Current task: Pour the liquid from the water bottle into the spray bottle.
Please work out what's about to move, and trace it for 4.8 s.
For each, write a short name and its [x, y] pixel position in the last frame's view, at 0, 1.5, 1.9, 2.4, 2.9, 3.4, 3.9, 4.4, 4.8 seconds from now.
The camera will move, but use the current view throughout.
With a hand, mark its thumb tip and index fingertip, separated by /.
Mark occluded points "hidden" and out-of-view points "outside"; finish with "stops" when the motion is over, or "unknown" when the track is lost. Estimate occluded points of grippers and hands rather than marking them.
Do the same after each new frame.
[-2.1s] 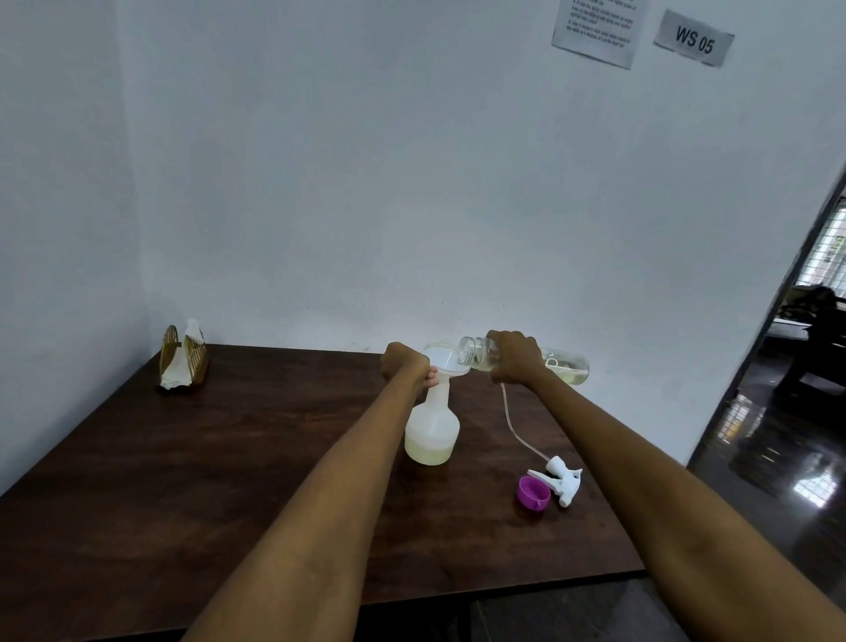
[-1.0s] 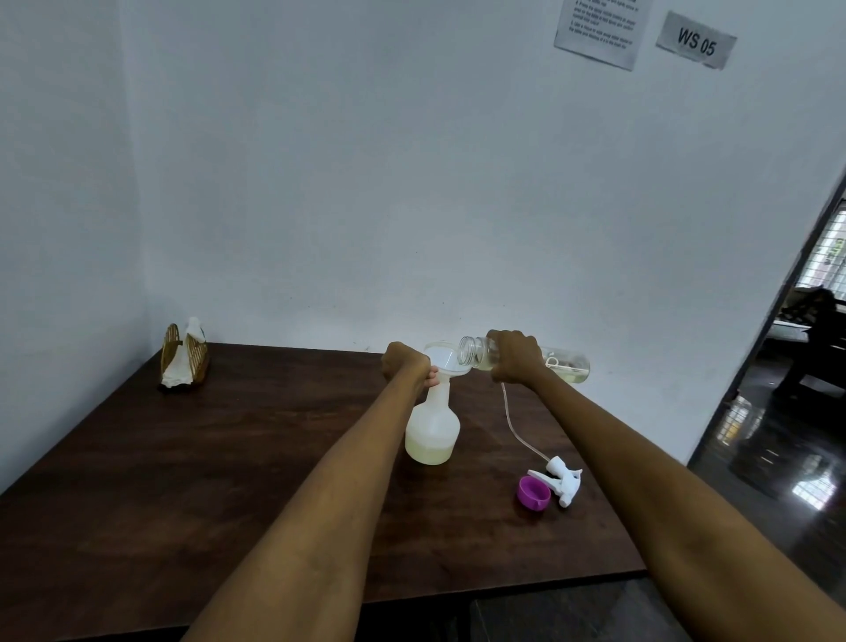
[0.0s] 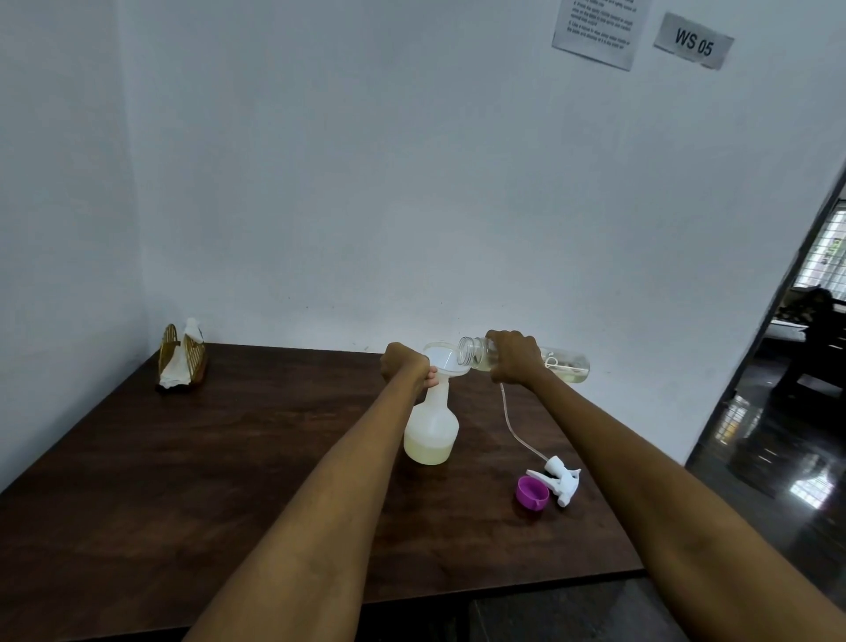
clear water bottle: [524, 360] [523, 359] [524, 359] [523, 358] [525, 358] [507, 366] [516, 363] [518, 376] [469, 430]
left hand: [420, 366]/[427, 362] [420, 368]/[426, 367] [420, 368]/[425, 368] [420, 369]/[427, 369] [419, 367]/[427, 366] [424, 367]/[429, 370] [437, 367]/[440, 369] [437, 355]/[437, 374] [387, 418]/[377, 421]
right hand: [500, 370]/[493, 346] [500, 369]/[492, 345] [499, 368]/[493, 346] [499, 368]/[493, 346] [499, 368]/[493, 346] [488, 369]/[495, 353] [496, 355]/[503, 340] [496, 361]/[505, 348] [446, 407]/[446, 405]

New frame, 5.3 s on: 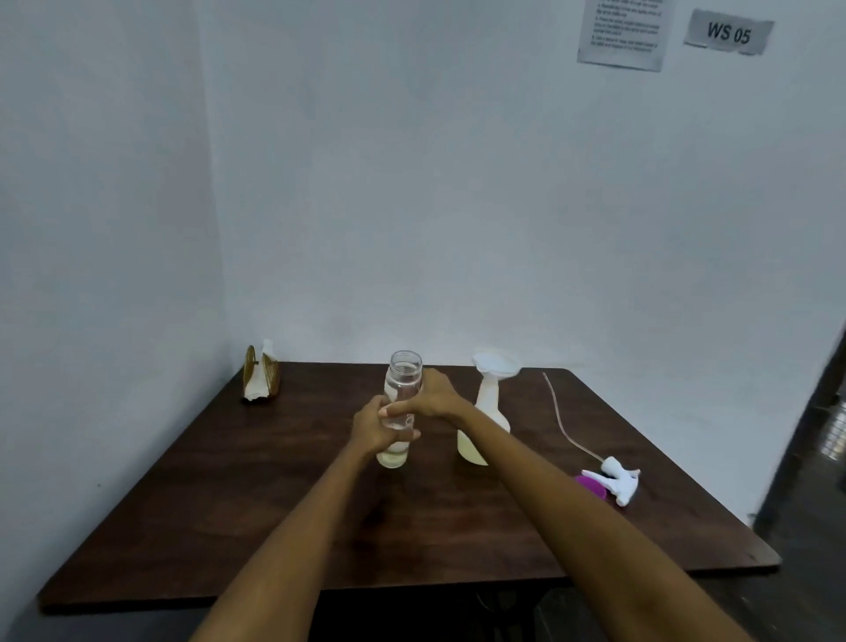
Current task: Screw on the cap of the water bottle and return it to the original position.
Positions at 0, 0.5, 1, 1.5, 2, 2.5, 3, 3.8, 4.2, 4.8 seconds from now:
clear water bottle: [399, 409] [378, 409] stops
purple bottle cap: [591, 487] [591, 487] [586, 503] [539, 473] [412, 377] [376, 350] stops
left hand: [416, 433]/[398, 412] [393, 424]/[370, 407] [390, 430]/[368, 411] [386, 437]/[370, 414] [405, 413]/[360, 398] [390, 408]/[376, 399] stops
right hand: [381, 413]/[392, 395] [444, 455]/[446, 448] [580, 480]/[583, 494] [538, 492]/[526, 471] [398, 381]/[419, 369] [385, 362]/[362, 345] [360, 357]/[384, 353] [369, 330]/[374, 323] [363, 356]/[368, 344] [386, 347]/[368, 361]

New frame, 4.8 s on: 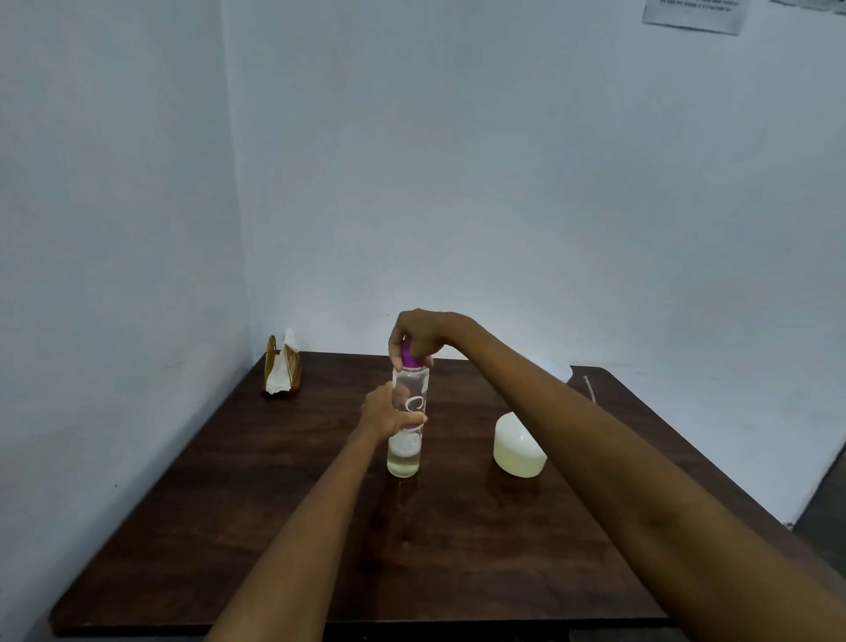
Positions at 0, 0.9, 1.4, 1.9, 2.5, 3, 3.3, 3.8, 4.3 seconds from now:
right hand: [424, 348]/[403, 363] [422, 368]/[400, 354] [421, 368]/[399, 352] [399, 347]/[396, 330] [410, 362]/[400, 352] [387, 366]/[417, 352] [423, 350]/[395, 347] [420, 356]/[398, 350] [375, 336]/[430, 357]

